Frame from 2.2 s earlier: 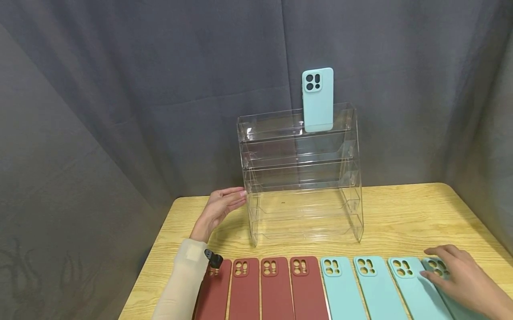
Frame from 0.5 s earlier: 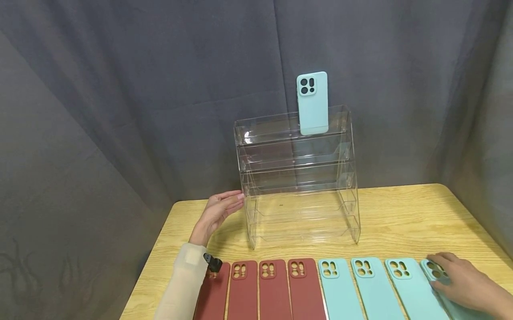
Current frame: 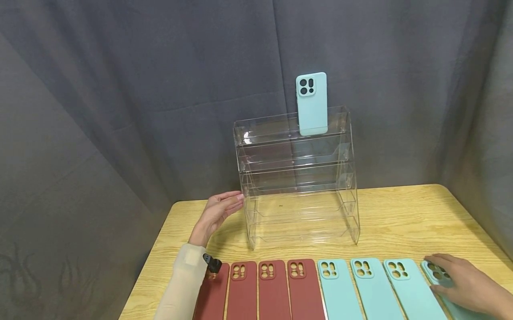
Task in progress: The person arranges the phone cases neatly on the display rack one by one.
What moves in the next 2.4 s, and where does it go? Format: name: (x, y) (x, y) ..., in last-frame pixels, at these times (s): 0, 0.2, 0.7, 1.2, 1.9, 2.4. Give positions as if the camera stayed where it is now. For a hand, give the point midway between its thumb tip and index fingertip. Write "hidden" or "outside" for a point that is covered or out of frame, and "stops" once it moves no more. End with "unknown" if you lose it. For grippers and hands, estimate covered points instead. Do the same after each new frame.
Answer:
light blue phone case: (454, 296) (455, 296) (457, 289) (446, 262) (399, 218) (365, 180)
right hand: (417, 267) (417, 266) (417, 257) (405, 233) (369, 195) (340, 159)

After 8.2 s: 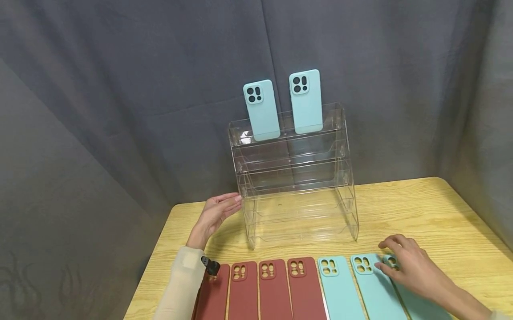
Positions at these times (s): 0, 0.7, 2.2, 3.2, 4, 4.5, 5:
light blue phone case: (414, 292) (414, 292) (415, 292) (415, 290) (398, 239) (381, 196) (355, 159)
right hand: (370, 251) (374, 258) (380, 260) (381, 257) (367, 209) (355, 170) (335, 137)

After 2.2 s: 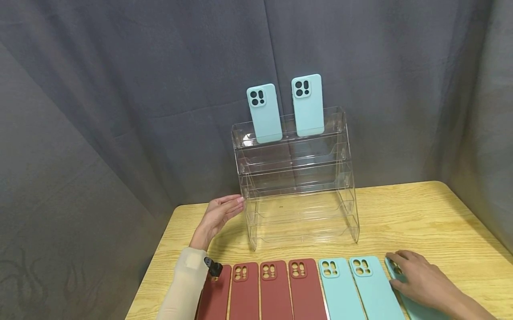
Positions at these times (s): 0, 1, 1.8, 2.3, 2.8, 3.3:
light blue phone case: (414, 293) (414, 291) (398, 240) (381, 198) (355, 161) (334, 121)
right hand: (381, 262) (381, 259) (367, 211) (356, 172) (336, 139) (318, 103)

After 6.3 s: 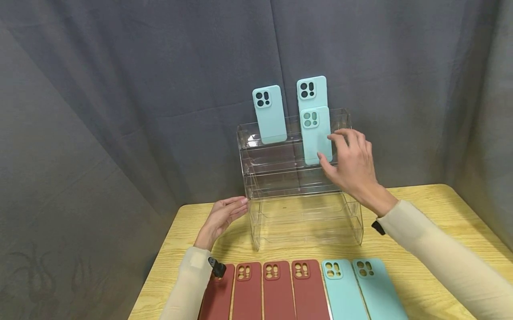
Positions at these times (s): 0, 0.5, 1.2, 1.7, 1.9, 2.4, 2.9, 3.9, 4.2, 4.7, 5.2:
light blue phone case: (379, 296) (379, 296) (379, 296) (379, 296) (380, 296) (382, 296) (381, 296) (383, 293) (385, 287) (367, 260) (341, 231)
right hand: (321, 148) (335, 193) (347, 251) (352, 263) (352, 263) (353, 263) (350, 265) (356, 264) (354, 253) (338, 229) (319, 201)

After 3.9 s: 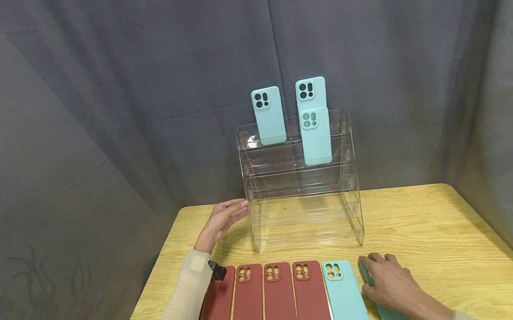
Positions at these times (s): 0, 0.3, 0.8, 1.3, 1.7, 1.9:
light blue phone case: (385, 294) (386, 288) (368, 261) (341, 232) (329, 189) (323, 166)
right hand: (357, 265) (355, 254) (338, 229) (319, 202) (309, 163) (305, 144)

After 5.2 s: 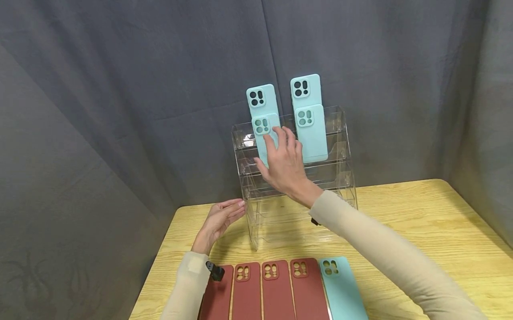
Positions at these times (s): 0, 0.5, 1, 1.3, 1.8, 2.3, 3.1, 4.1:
light blue phone case: (342, 295) (342, 295) (342, 295) (342, 295) (344, 294) (345, 295) (349, 293) (337, 238)
right hand: (262, 148) (289, 193) (312, 239) (317, 260) (321, 268) (322, 270) (322, 271) (313, 212)

